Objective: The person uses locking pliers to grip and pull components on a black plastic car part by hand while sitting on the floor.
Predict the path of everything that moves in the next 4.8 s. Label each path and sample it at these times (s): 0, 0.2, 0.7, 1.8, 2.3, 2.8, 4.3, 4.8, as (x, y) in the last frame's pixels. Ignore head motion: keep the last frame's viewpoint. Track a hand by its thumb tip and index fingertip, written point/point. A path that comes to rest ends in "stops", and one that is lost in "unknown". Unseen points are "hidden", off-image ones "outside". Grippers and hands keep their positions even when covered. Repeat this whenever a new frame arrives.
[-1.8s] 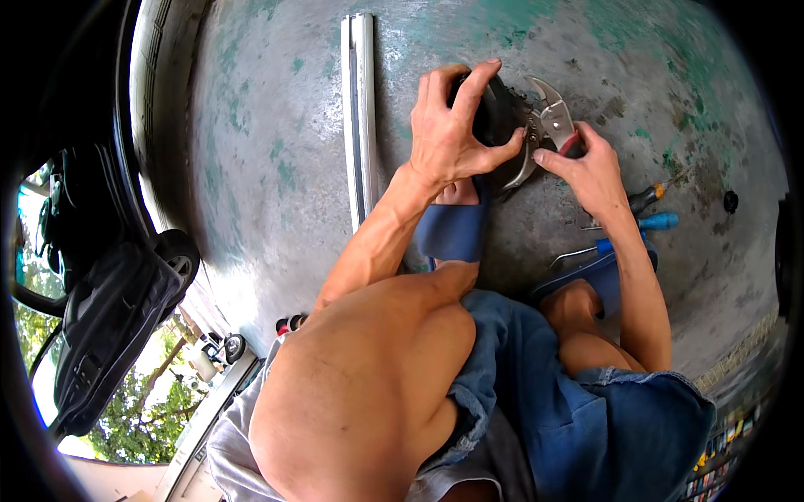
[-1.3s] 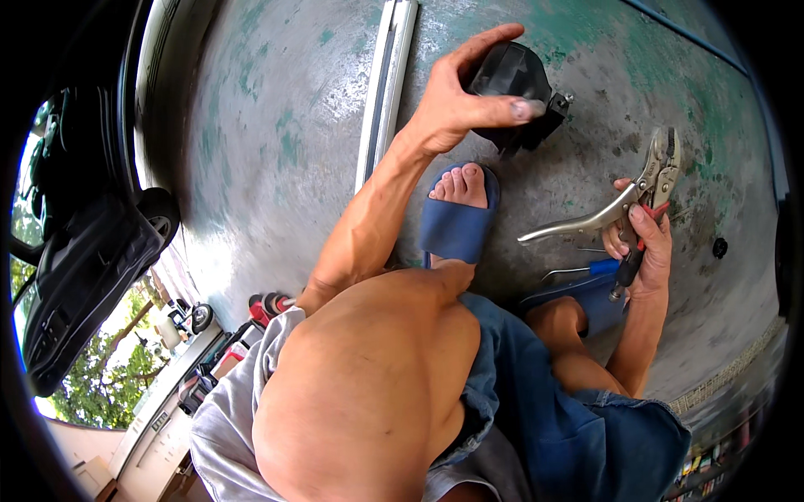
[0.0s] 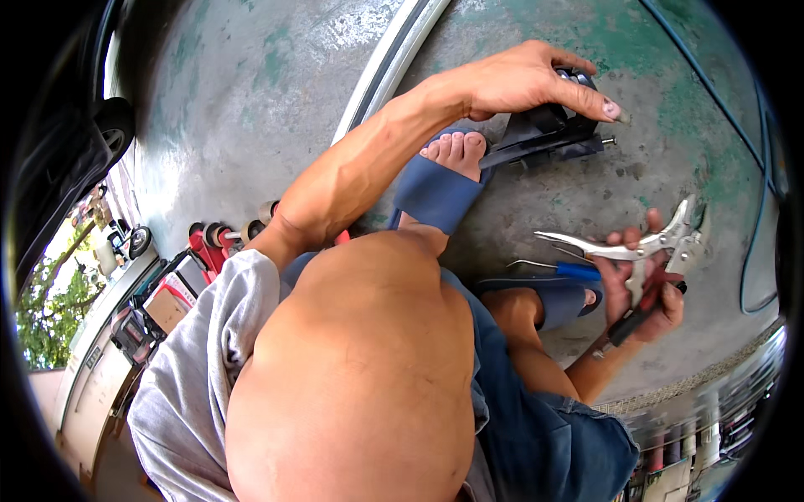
black plastic car part: (553, 125) (549, 119) (621, 87) (739, 213) (734, 205) (722, 203) (619, 123) (609, 113)
locking pliers with red and black grip: (653, 261) (668, 275) (615, 226) (595, 200) (596, 197) (591, 192) (548, 153) (545, 155)
left hand: (611, 106)/(590, 85) (614, 103)/(568, 55) (590, 171)/(605, 22) (575, 209)/(656, 79) (576, 205)/(652, 82) (581, 199)/(650, 90) (548, 149)/(578, 82) (542, 145)/(569, 82)
right hand: (670, 293)/(646, 211) (658, 337)/(666, 220) (586, 256)/(613, 202) (573, 243)/(632, 188) (574, 239)/(633, 186) (573, 234)/(623, 181) (539, 191)/(557, 171) (537, 191)/(570, 156)

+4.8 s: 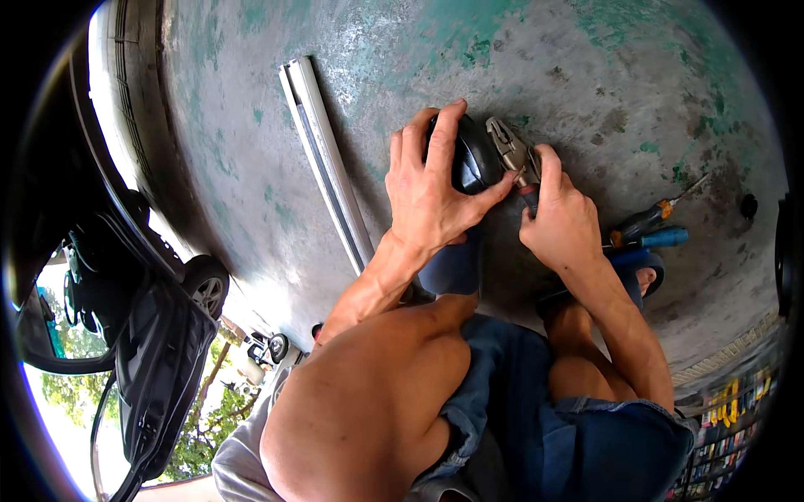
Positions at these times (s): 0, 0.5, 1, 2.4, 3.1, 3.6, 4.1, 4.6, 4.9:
black plastic car part: (474, 156) (461, 168) (464, 186) (431, 201) (431, 201) (530, 165) (509, 60) stops
locking pliers with red and black grip: (519, 166) (532, 149) (562, 159) (582, 144) (560, 168) (575, 168) (567, 117) (561, 123) (555, 123)
left hand: (496, 174)/(461, 101) (506, 159)/(465, 89) (533, 157)/(497, 78) (583, 243)/(577, 195) (568, 256)/(551, 229) (562, 94)/(526, 49) (525, 46)/(469, 23) (518, 56)/(462, 27) (506, 56)/(459, 30)
right hand: (533, 205)/(542, 149) (542, 186)/(561, 165) (557, 186)/(574, 169) (558, 153)/(564, 151) (539, 198)/(550, 186) (571, 199)/(591, 189) (598, 185)/(613, 165) (596, 199)/(608, 158) (591, 203)/(598, 143)

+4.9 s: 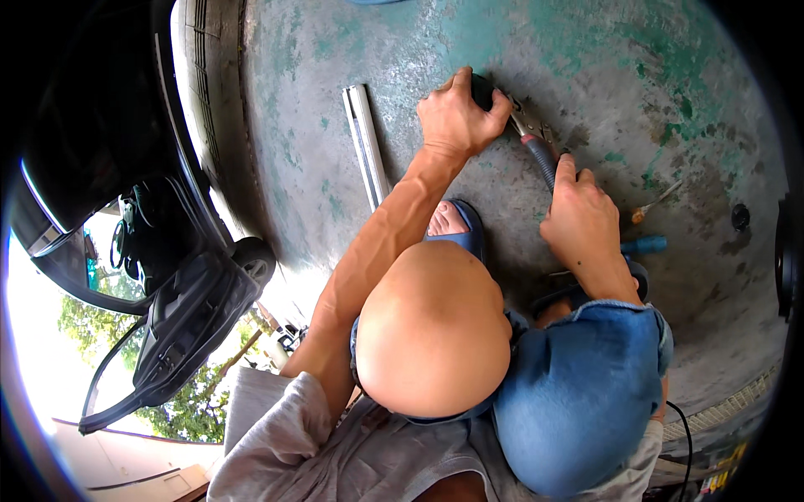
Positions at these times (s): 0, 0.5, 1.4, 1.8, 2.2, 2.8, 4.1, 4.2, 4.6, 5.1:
black plastic car part: (482, 93) (482, 91) (484, 85) (482, 85) (454, 110) (461, 113) (418, 118) (402, 126) (367, 139) (332, 165)
locking pliers with red and black grip: (534, 143) (540, 148) (543, 156) (547, 152) (532, 154) (525, 151) (516, 155) (514, 157) (497, 168) (497, 201)
left hand: (495, 93)/(466, 74) (499, 101)/(472, 74) (501, 102)/(483, 78) (504, 97)/(484, 77) (475, 80)/(474, 84) (479, 89)/(480, 95) (444, 87)/(452, 79) (434, 83)/(454, 84) (407, 92)/(429, 102) (400, 112)/(428, 114)
right hand: (564, 208)/(572, 159) (569, 212)/(573, 162) (573, 211)/(568, 154) (573, 205)/(570, 149) (549, 209)/(560, 164) (538, 203)/(550, 178) (531, 227)/(546, 188) (528, 232)/(542, 186) (513, 243)/(526, 199) (467, 306)/(476, 254)

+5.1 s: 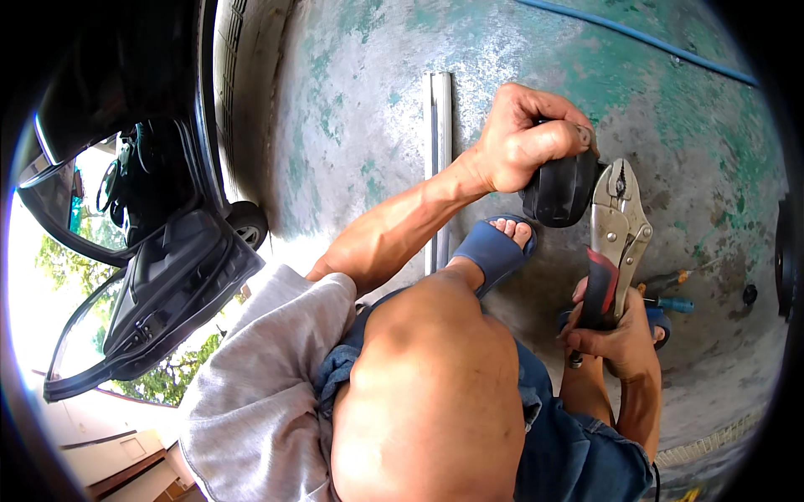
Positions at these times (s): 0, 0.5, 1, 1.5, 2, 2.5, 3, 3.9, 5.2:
black plastic car part: (559, 182) (541, 203) (558, 184) (557, 170) (564, 169) (584, 142) (583, 163) (562, 150) (564, 144)
locking pliers with red and black grip: (612, 247) (592, 266) (603, 259) (597, 240) (598, 226) (605, 217) (607, 206) (581, 217) (584, 209)
left hand: (566, 134)/(584, 145) (551, 147)/(569, 171) (558, 125)/(581, 153) (558, 115)/(578, 143) (574, 125)/(580, 142) (594, 159)/(582, 116) (597, 164)/(586, 129) (572, 145)/(569, 136) (574, 144)/(571, 134)
right hand: (566, 341)/(577, 291) (549, 343)/(559, 320) (549, 328)/(561, 313) (551, 301)/(562, 284) (575, 268)/(577, 254) (600, 234)/(590, 222) (606, 262)/(620, 243) (588, 272)/(603, 240) (592, 263)/(604, 237)

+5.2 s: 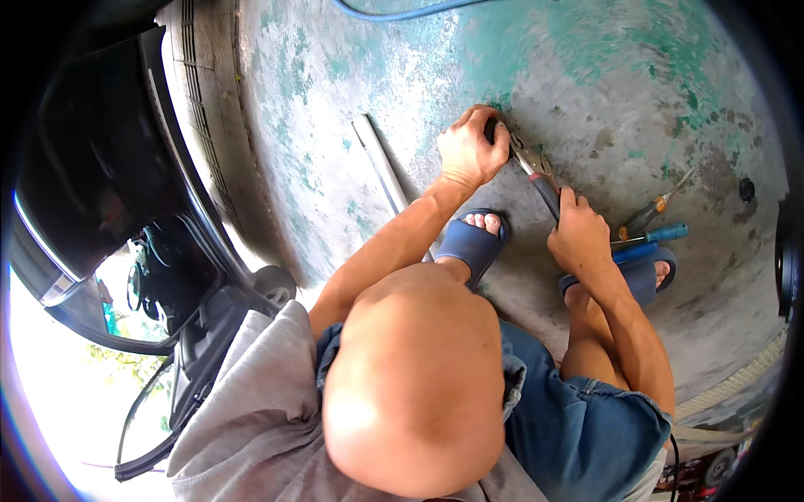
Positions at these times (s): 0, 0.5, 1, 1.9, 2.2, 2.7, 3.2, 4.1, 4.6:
black plastic car part: (491, 129) (478, 150) (471, 156) (465, 176) (457, 170) (464, 174) (477, 179) (453, 172) (429, 170)
locking pliers with red and black grip: (538, 178) (536, 172) (539, 173) (555, 173) (544, 198) (556, 194) (564, 199) (556, 184) (542, 187)
left hand: (499, 125)/(495, 116) (505, 167)/(461, 110) (498, 181)/(459, 137) (496, 196)/(435, 144) (487, 201)/(441, 137) (493, 205)/(452, 139) (502, 209)/(468, 143) (484, 202)/(438, 135) (460, 202)/(414, 130)
right hand: (564, 226)/(568, 196) (571, 208)/(576, 194) (573, 212)/(574, 188) (584, 226)/(579, 175) (582, 255)/(574, 202) (590, 246)/(574, 214) (595, 251)/(583, 225) (595, 221)/(577, 198) (586, 230)/(577, 212)

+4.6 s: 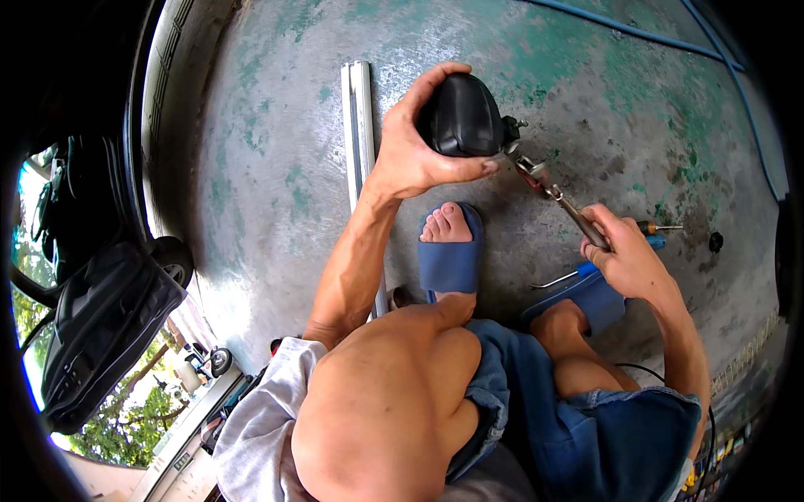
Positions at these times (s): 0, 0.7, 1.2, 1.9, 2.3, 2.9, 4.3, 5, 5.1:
black plastic car part: (466, 118) (482, 139) (487, 143) (490, 141) (482, 133) (491, 120) (495, 138) (505, 145) (512, 152)
locking pliers with red and black grip: (553, 192) (571, 170) (551, 175) (544, 189) (556, 178) (659, 219) (641, 190) (604, 199) (599, 200)
left hand: (492, 167)/(465, 70) (456, 110)/(477, 83) (440, 96)/(499, 95) (444, 89)/(500, 104) (446, 91)/(495, 106) (454, 82)/(494, 96) (504, 141)/(495, 75) (529, 195)/(496, 67) (532, 197)/(508, 73)
right hand: (592, 245)/(585, 226) (596, 220)/(600, 201) (572, 212)/(582, 170) (555, 216)/(576, 166) (569, 221)/(566, 204) (655, 290)/(650, 174) (635, 259)/(602, 164) (603, 253)/(602, 161) (603, 251)/(603, 156)

